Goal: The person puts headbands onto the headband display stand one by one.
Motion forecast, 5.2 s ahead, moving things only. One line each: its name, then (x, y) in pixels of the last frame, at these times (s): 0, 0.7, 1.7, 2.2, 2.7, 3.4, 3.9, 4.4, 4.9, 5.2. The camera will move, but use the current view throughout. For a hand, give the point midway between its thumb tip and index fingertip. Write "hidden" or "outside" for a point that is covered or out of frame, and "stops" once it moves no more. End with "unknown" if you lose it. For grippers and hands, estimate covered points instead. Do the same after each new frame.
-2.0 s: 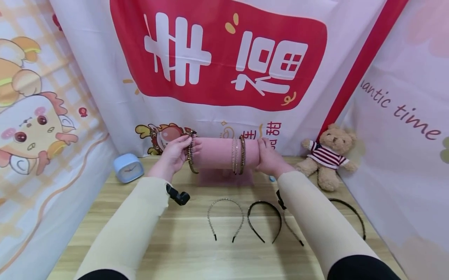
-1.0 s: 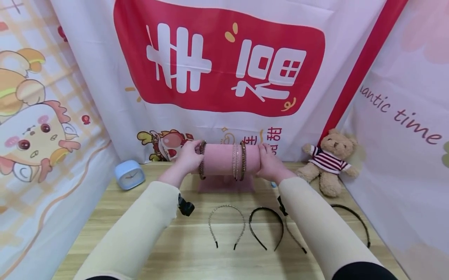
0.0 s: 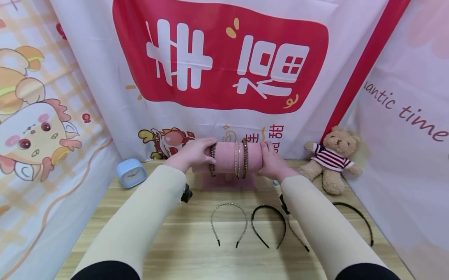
bronze beaded headband: (213, 158) (228, 158) stops
thin clear crystal headband: (229, 216) (229, 216) (229, 216) (229, 216) (230, 215) (229, 216) (221, 218) (203, 212) (175, 186) (170, 170)
left hand: (215, 150) (231, 148) unknown

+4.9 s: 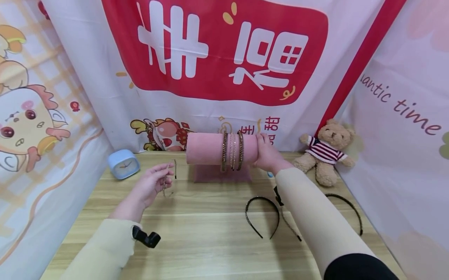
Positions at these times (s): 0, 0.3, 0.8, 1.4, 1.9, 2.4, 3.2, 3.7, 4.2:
thin clear crystal headband: (169, 179) (164, 162) (181, 145) (193, 147) (198, 149) (198, 150) (213, 151) (220, 151) (219, 152)
left hand: (170, 166) (165, 149) (178, 134) (194, 133) (195, 136) (199, 142) (215, 143) (220, 142) (219, 141)

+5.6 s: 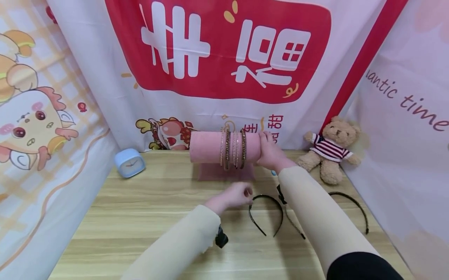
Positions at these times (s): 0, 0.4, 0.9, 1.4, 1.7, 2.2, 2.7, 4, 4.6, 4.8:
black toothed headband with silver stones: (266, 208) (266, 208) (258, 213) (232, 206) (205, 190) (197, 177) (187, 178) (189, 145) (206, 145) (212, 145)
left hand: (248, 194) (250, 201) (247, 200) (233, 197) (210, 179) (193, 169) (184, 168) (189, 135) (207, 134) (213, 135)

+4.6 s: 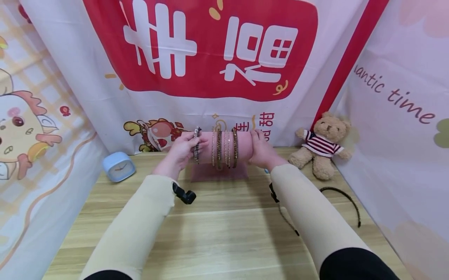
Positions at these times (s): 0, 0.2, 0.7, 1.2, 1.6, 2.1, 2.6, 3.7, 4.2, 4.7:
black toothed headband with silver stones: (196, 145) (203, 145) (208, 146) stops
left hand: (197, 135) (203, 135) (203, 134) (204, 136) (205, 135) (205, 138) (235, 175) (230, 180) (195, 138) (195, 141)

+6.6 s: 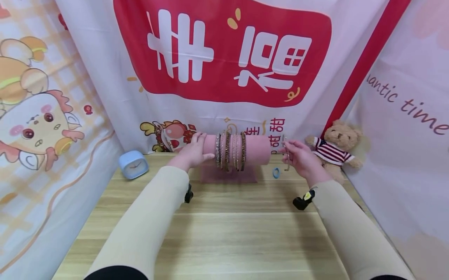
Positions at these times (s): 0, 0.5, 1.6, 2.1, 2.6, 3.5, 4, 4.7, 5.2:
thin rose-gold beaded headband: (287, 152) (274, 147) (256, 149) (254, 149) (254, 150) (247, 150) stops
dark brown toothed headband: (348, 204) (348, 204) (348, 204) (348, 204) (348, 204) (348, 204) (344, 206) (342, 207) (337, 212)
right hand: (280, 143) (270, 136) (251, 138) (254, 139) (248, 145) (242, 144) (277, 142) (349, 202) (343, 205)

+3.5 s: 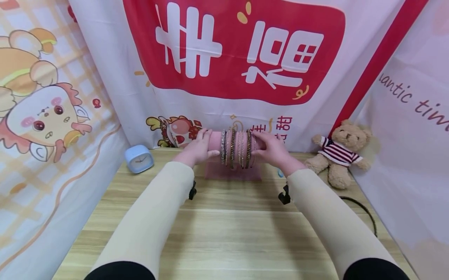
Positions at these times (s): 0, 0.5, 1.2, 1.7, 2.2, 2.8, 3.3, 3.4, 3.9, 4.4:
dark brown toothed headband: (360, 207) (354, 208) (349, 209) (343, 214) (336, 208) (316, 168) (298, 149) (293, 146) (276, 146) (271, 148)
right hand: (249, 142) (284, 141) (355, 204) (349, 207) (334, 199) (303, 158) (290, 137) (286, 134) (268, 132) (266, 135)

